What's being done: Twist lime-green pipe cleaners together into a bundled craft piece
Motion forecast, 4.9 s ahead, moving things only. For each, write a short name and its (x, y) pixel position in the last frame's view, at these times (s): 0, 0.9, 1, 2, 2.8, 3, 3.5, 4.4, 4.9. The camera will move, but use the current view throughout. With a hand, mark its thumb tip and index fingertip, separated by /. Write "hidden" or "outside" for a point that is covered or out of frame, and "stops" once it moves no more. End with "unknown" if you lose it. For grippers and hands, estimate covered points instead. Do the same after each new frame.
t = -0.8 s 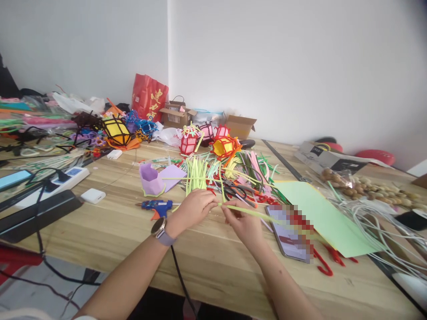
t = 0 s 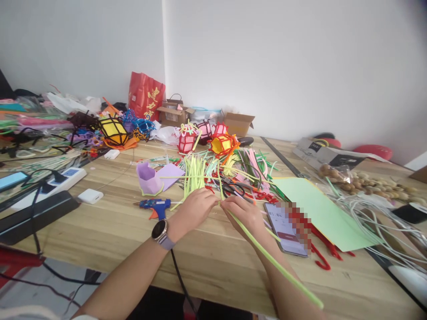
lime-green pipe cleaner bunch: (235, 219) (233, 208) (226, 208) (231, 209) (226, 210) (228, 203) (225, 208) (227, 206) (226, 204)
right hand: (228, 206)/(221, 206) (221, 204)/(220, 208) (220, 200)/(223, 213) (223, 206)/(221, 207) stops

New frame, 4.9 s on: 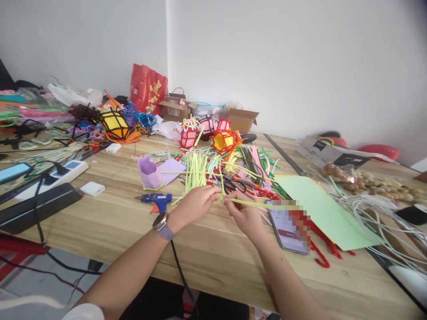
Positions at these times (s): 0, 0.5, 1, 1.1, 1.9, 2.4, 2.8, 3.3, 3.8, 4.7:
right hand: (225, 199)/(226, 204) (225, 198)/(229, 207) (225, 196)/(227, 207) (226, 196)/(227, 206) (228, 203)/(227, 206) (226, 199)/(227, 206) (224, 204)/(220, 204) (222, 199)/(226, 213) (232, 192)/(233, 202) (223, 202)/(221, 202)

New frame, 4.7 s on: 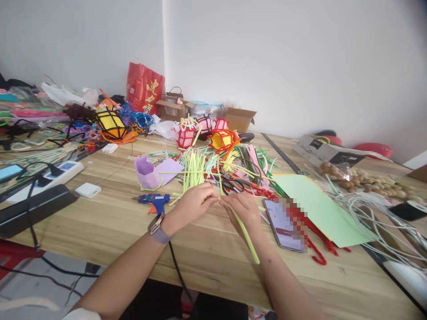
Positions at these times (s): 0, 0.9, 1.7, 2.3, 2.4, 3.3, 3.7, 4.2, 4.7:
lime-green pipe cleaner bunch: (221, 200) (217, 191) (219, 193) stops
left hand: (218, 197)/(215, 204) (214, 190)/(216, 192) (212, 190)/(218, 190) (214, 194)/(215, 198) (211, 192)/(213, 195) (216, 195)/(220, 196) (213, 191)/(213, 195) (212, 190)/(213, 195) (215, 197)/(214, 204)
right hand: (220, 202)/(218, 202) (224, 202)/(217, 193) (221, 197)/(220, 199) (223, 196)/(218, 203) (224, 199)/(216, 199) (222, 194)/(215, 207) (223, 197)/(220, 189) (222, 193)/(221, 209) (229, 206)/(217, 196)

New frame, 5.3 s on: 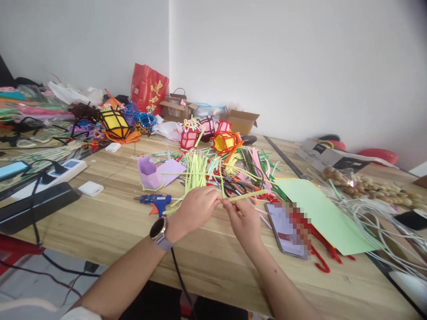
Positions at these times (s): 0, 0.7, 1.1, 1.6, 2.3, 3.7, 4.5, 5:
lime-green pipe cleaner bunch: (222, 201) (222, 201) (221, 201) (220, 194) (211, 191) stops
left hand: (219, 200)/(217, 205) (213, 200)/(214, 208) (220, 200)/(224, 205) (221, 200)/(224, 196) (229, 198)/(224, 201) (227, 197)/(222, 200) (229, 197)/(226, 201) (229, 196)/(221, 203)
right hand: (224, 200)/(223, 208) (230, 200)/(226, 202) (229, 204)/(223, 203) (225, 198)/(223, 207) (228, 200)/(227, 208) (227, 200)/(226, 209) (229, 201)/(228, 207) (229, 210)/(222, 204)

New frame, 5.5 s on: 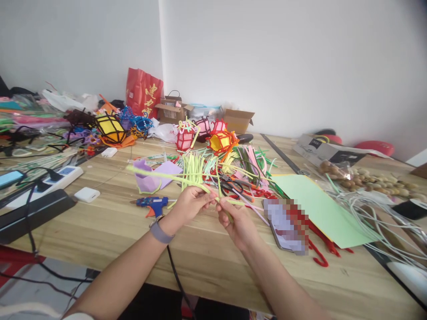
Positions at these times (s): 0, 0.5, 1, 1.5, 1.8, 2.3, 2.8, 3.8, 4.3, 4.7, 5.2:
lime-green pipe cleaner bunch: (199, 186) (203, 184) (203, 187) (204, 187) (204, 186) (203, 182) (198, 177) (203, 186) (195, 180) stops
right hand: (219, 198)/(218, 205) (220, 199)/(220, 208) (222, 208)/(215, 205) (219, 202)/(220, 209) (222, 206)/(216, 202) (226, 207)/(213, 199) (219, 198)/(218, 207) (221, 206)/(215, 204) stops

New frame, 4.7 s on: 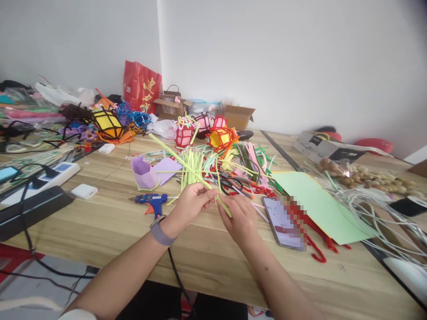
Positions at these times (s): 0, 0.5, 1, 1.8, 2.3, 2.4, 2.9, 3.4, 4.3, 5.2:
lime-green pipe cleaner bunch: (196, 177) (196, 177) (199, 178) (198, 178) (197, 179) (197, 179) (196, 177) (191, 174) (187, 171) (178, 169)
right hand: (219, 203)/(216, 201) (220, 202)/(217, 205) (220, 202)/(216, 196) (220, 197)/(215, 202) (222, 201)/(218, 197) (221, 199)/(220, 200) (231, 194)/(225, 189) (220, 200)/(217, 202) (221, 196)/(220, 206) (221, 195)/(220, 206)

